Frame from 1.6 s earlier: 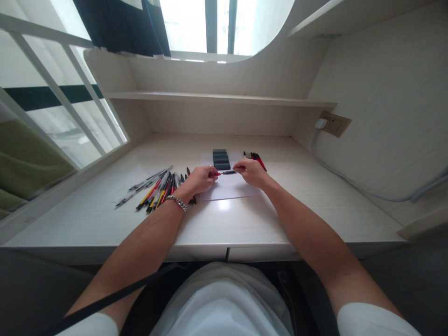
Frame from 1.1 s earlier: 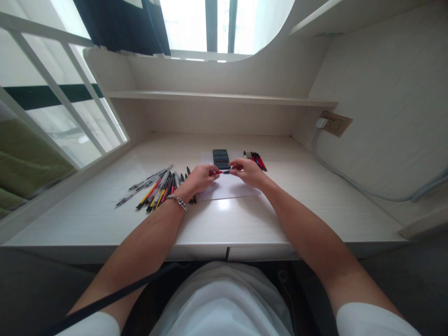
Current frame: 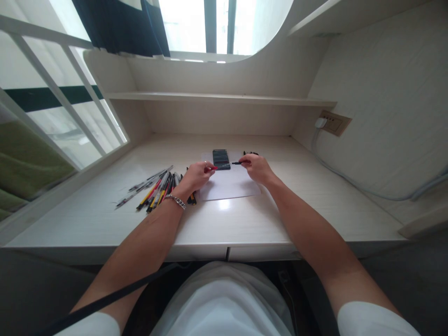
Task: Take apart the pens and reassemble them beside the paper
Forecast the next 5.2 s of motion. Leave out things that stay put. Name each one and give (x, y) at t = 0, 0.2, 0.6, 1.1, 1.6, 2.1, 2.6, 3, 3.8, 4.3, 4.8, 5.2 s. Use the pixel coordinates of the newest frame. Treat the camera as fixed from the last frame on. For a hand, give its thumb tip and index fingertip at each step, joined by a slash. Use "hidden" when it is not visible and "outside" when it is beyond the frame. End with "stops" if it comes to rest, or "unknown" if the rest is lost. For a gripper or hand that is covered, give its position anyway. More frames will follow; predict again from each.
red pen: (214, 168) (212, 169) (212, 170) (212, 170) (212, 170) (213, 171) (213, 171) (219, 175) stops
black pen grip section: (237, 163) (236, 164) (236, 165) (235, 166) (235, 166) (235, 167) (235, 169) (228, 173) stops
left hand: (215, 171)/(216, 169) (215, 172)/(216, 171) (215, 173)/(216, 172) (215, 174)/(215, 172) (214, 174)/(215, 173) (214, 174)/(216, 173) (213, 175)/(215, 173) (220, 178)/(222, 177) stops
right hand: (243, 163)/(238, 162) (242, 164)/(238, 163) (242, 165)/(237, 163) (241, 166)/(237, 164) (241, 166)/(237, 164) (241, 166)/(237, 165) (241, 168)/(237, 167) (235, 171)/(230, 171) (231, 171)/(227, 175) (233, 173)/(228, 175) stops

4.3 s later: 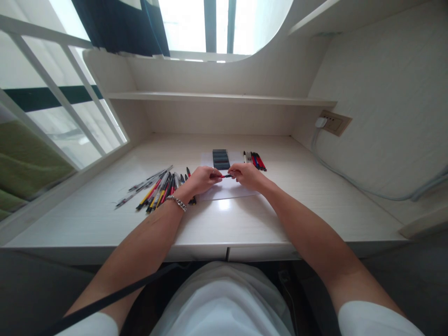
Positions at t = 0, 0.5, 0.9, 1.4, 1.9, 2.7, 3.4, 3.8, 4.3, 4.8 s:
red pen: (221, 176) (220, 177) (221, 176) (222, 177) (221, 177) (225, 175) (228, 173) (239, 164) stops
left hand: (222, 180)/(223, 179) (221, 180)/(223, 179) (222, 179)/(223, 180) (221, 180)/(222, 180) (220, 181)/(221, 179) (223, 178)/(224, 176) (227, 175)/(228, 165) (222, 172)/(221, 169) (222, 173)/(221, 171) (221, 174)/(221, 173)
right hand: (233, 173)/(228, 175) (231, 174)/(228, 177) (231, 175)/(228, 175) (231, 176)/(227, 175) (229, 175)/(229, 182) (228, 181)/(227, 177) (229, 176)/(225, 177) (234, 154)/(238, 169) (230, 158)/(235, 170) (230, 158)/(235, 171)

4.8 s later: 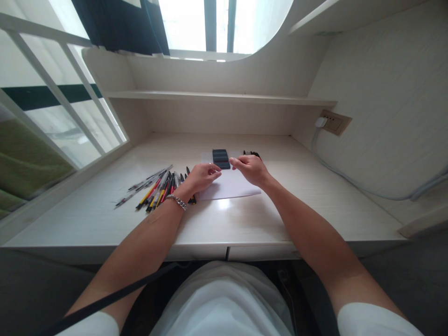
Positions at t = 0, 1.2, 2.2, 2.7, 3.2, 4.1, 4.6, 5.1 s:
red pen: (236, 165) (240, 167) (235, 167) (237, 165) (234, 168) (267, 156) (264, 162) (265, 163)
left hand: (221, 173)/(221, 173) (216, 184)/(218, 176) (213, 181)/(213, 175) (218, 174)/(218, 170) (219, 173)/(220, 174) (217, 172)/(217, 168) (219, 175)/(219, 173) (219, 176)/(219, 173)
right hand: (230, 158)/(235, 170) (227, 170)/(227, 173) (225, 172)/(223, 174) (221, 163)/(222, 171) (245, 147)/(241, 161) (265, 158)/(266, 158) (264, 161)/(266, 162) (265, 166)/(264, 164)

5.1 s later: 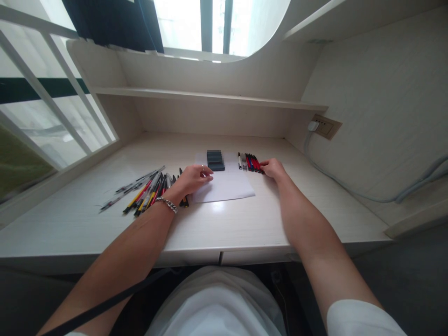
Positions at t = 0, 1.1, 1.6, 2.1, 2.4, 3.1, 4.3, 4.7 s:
clear pen barrel: hidden (125, 185) (131, 181) (175, 170) (205, 162) (221, 173) stops
right hand: (259, 168)/(259, 166) (225, 183)/(222, 185) (224, 185)/(222, 186) (227, 178)/(223, 181) (231, 159)/(228, 165) (224, 173)/(223, 177) stops

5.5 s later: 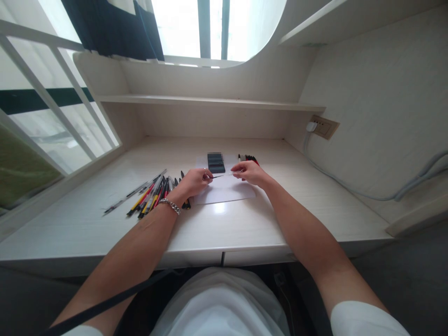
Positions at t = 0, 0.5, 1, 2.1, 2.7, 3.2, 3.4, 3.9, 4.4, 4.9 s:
clear pen barrel: (218, 175) (216, 176) (216, 177) (216, 177) (215, 179) (209, 175) (208, 176) (215, 177) stops
right hand: (233, 175)/(231, 171) (225, 174)/(222, 173) (223, 174)/(220, 173) (226, 177)/(224, 179) (221, 178)/(218, 180) (235, 175)/(233, 176) (233, 179)/(231, 179) (218, 172)/(216, 179) (215, 176)/(214, 182) (221, 181)/(215, 180)

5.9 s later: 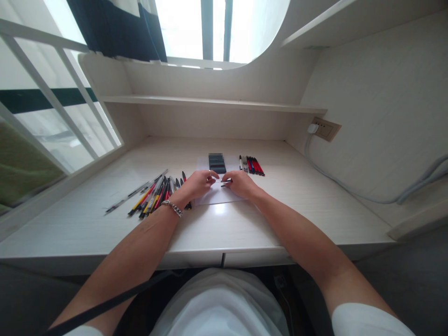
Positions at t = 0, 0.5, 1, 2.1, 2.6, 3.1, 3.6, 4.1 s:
left hand: (215, 180)/(219, 179) (217, 178)/(219, 174) (217, 178)/(218, 177) (221, 191)/(220, 188) (208, 180)/(214, 177) (213, 167)/(211, 179) (218, 168)/(219, 178) (219, 175)/(216, 179)
right hand: (226, 183)/(221, 182) (225, 180)/(222, 179) (227, 186)/(224, 186) (230, 188)/(228, 186) (234, 185)/(232, 183) (231, 186)/(230, 186) (225, 179)/(223, 179) (225, 180)/(223, 180)

